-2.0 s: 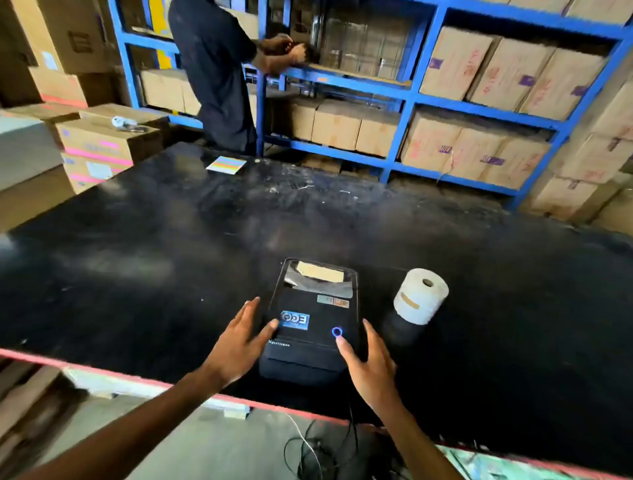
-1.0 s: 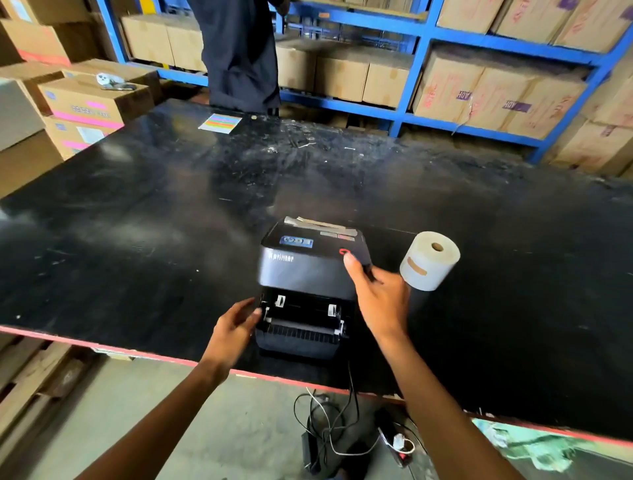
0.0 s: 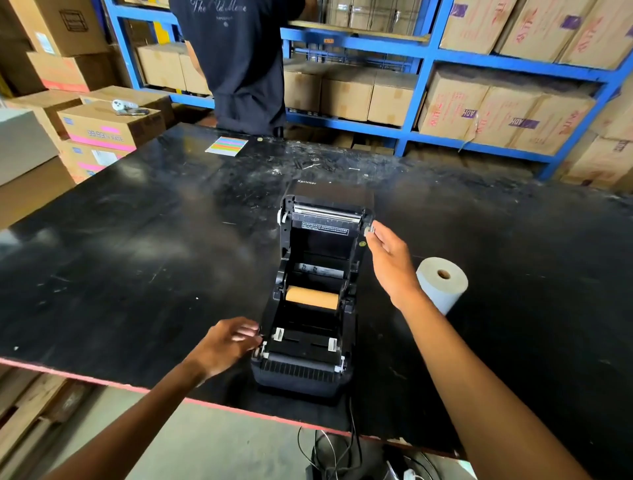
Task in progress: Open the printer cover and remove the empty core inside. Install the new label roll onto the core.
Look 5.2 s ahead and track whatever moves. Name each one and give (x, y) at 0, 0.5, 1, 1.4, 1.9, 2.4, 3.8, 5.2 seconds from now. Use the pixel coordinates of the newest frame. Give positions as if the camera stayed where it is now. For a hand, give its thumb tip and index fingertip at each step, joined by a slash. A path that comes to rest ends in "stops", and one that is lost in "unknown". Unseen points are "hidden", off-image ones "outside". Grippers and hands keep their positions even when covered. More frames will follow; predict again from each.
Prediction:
empty brown cardboard core: (313, 297) (314, 295) (365, 287) (468, 312) (496, 346) (459, 336) (447, 359) (447, 359)
white label roll: (440, 285) (440, 285) (440, 285) (440, 285) (440, 285) (440, 285) (439, 283) (498, 290)
black roll spindle: hidden (314, 295) (373, 287) (475, 310) (507, 345) (494, 344) (461, 374) (461, 374)
black spindle end guide: hidden (284, 289) (330, 284) (398, 299) (419, 340) hidden (413, 336) (413, 336)
strip of brown tape: (424, 294) (424, 294) (424, 294) (424, 294) (424, 294) (424, 294) hidden (529, 294)
left hand: (258, 339)/(259, 329) (287, 289)/(285, 284) (339, 283)/(340, 283) (419, 300)/(412, 297) (421, 341)/(426, 329) (443, 337)/(450, 333) (409, 268)/(414, 285) (498, 281)/(487, 293)
right hand: (368, 234)/(370, 222) (341, 295)/(343, 300) (394, 288)/(394, 278) (498, 319)/(498, 310) (524, 345)/(523, 340) (504, 342)/(500, 338) (429, 289)/(440, 278) (515, 285)/(512, 281)

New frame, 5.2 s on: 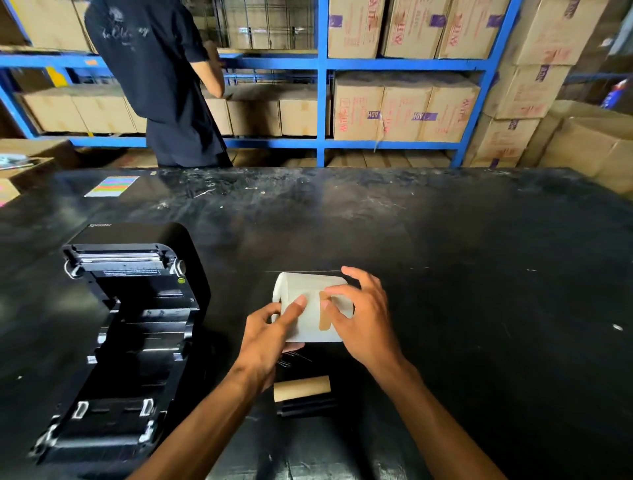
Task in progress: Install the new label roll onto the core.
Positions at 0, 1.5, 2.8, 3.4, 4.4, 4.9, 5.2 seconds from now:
white label roll: (312, 308) (276, 347) (285, 315) (306, 321) (345, 308) (329, 307) (321, 307)
black roll spindle: (309, 405) (318, 407) (338, 308) (304, 321) (307, 295) (290, 297) (280, 297)
black spindle end guide: (295, 362) (295, 362) (295, 362) hidden (295, 358) (276, 296) (283, 289)
strip of brown tape: (325, 311) hidden (389, 394) stops
left hand: (305, 299)/(307, 312) (254, 338)/(262, 345) (256, 315)/(271, 311) (285, 320)/(290, 311) (290, 358)/(286, 343) (276, 296)/(283, 284) (269, 303)/(274, 279)
right hand: (326, 300)/(326, 295) (344, 390)/(359, 412) (356, 302)/(366, 296) (326, 298)/(336, 279) (362, 287)/(354, 290) (345, 285)/(338, 288) (339, 285)/(333, 289)

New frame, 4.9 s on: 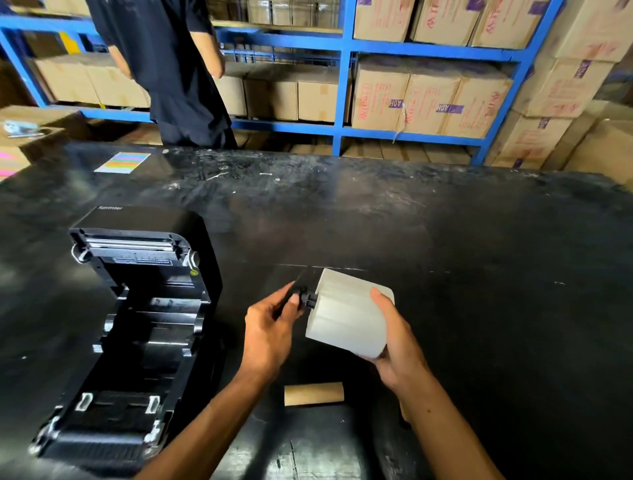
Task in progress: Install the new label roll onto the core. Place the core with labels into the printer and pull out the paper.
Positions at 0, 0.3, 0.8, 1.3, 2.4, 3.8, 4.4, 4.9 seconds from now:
white label roll: (349, 313) (342, 313) (336, 315) (258, 314) (102, 333) (131, 343) (133, 342) (127, 345)
black roll spindle: (311, 300) (301, 299) (288, 301) hidden hidden hidden hidden hidden
left hand: (294, 297)/(301, 284) (288, 306)/(294, 280) (289, 311)/(295, 289) (213, 324)/(217, 304) (74, 328)/(102, 328) (109, 350)/(119, 329) (106, 359)/(90, 371) (102, 363)/(82, 383)
right hand: (370, 291)/(361, 293) (365, 292)/(357, 294) (355, 294)/(349, 290) (262, 300)/(296, 263) (108, 332)/(148, 286) (127, 353)/(168, 308) (152, 363)/(161, 378) (148, 370)/(145, 386)

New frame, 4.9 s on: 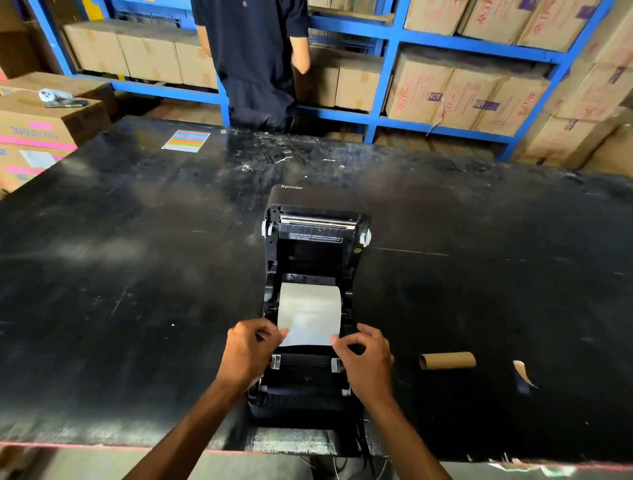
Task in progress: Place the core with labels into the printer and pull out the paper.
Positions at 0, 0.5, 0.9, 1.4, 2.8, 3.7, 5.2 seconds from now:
white label roll: (311, 313) (310, 315) (310, 315) (310, 315) (310, 314) (310, 315) (310, 329)
left hand: (287, 328)/(281, 345) (279, 341)/(275, 352) (276, 347)/(271, 359) (279, 343)/(267, 362) (275, 343)/(274, 356) (276, 346)/(276, 354) (273, 476)/(282, 467)
right hand: (332, 336)/(337, 349) (330, 347)/(329, 349) (331, 347)/(328, 355) (332, 350)/(330, 360) (330, 351)/(327, 363) (328, 380)/(329, 370) (319, 479)/(310, 472)

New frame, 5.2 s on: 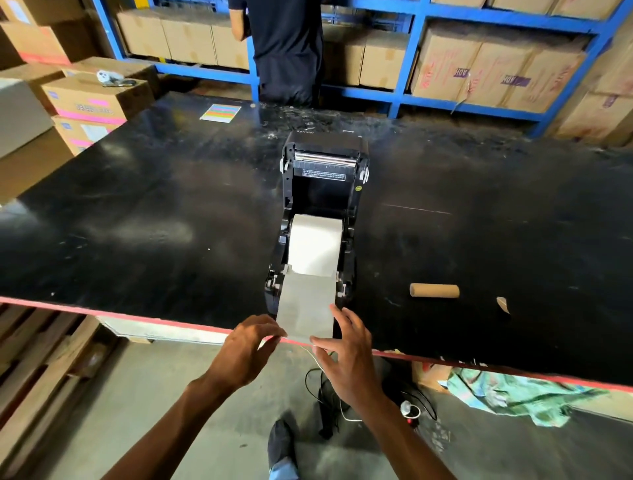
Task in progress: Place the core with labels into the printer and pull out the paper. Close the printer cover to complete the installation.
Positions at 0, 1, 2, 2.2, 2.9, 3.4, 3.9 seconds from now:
black label printer cover: (323, 170) (320, 169) (314, 245) stops
left hand: (281, 335)/(287, 333) (248, 265)/(268, 289) (274, 264)/(272, 281) (274, 269)/(274, 286) (273, 269)/(279, 290) stops
right hand: (315, 343)/(309, 341) (341, 170)/(344, 157) (343, 278)/(361, 263) (346, 280)/(346, 276) (348, 281)/(345, 279) (349, 281)/(342, 280) (349, 280)/(339, 280)

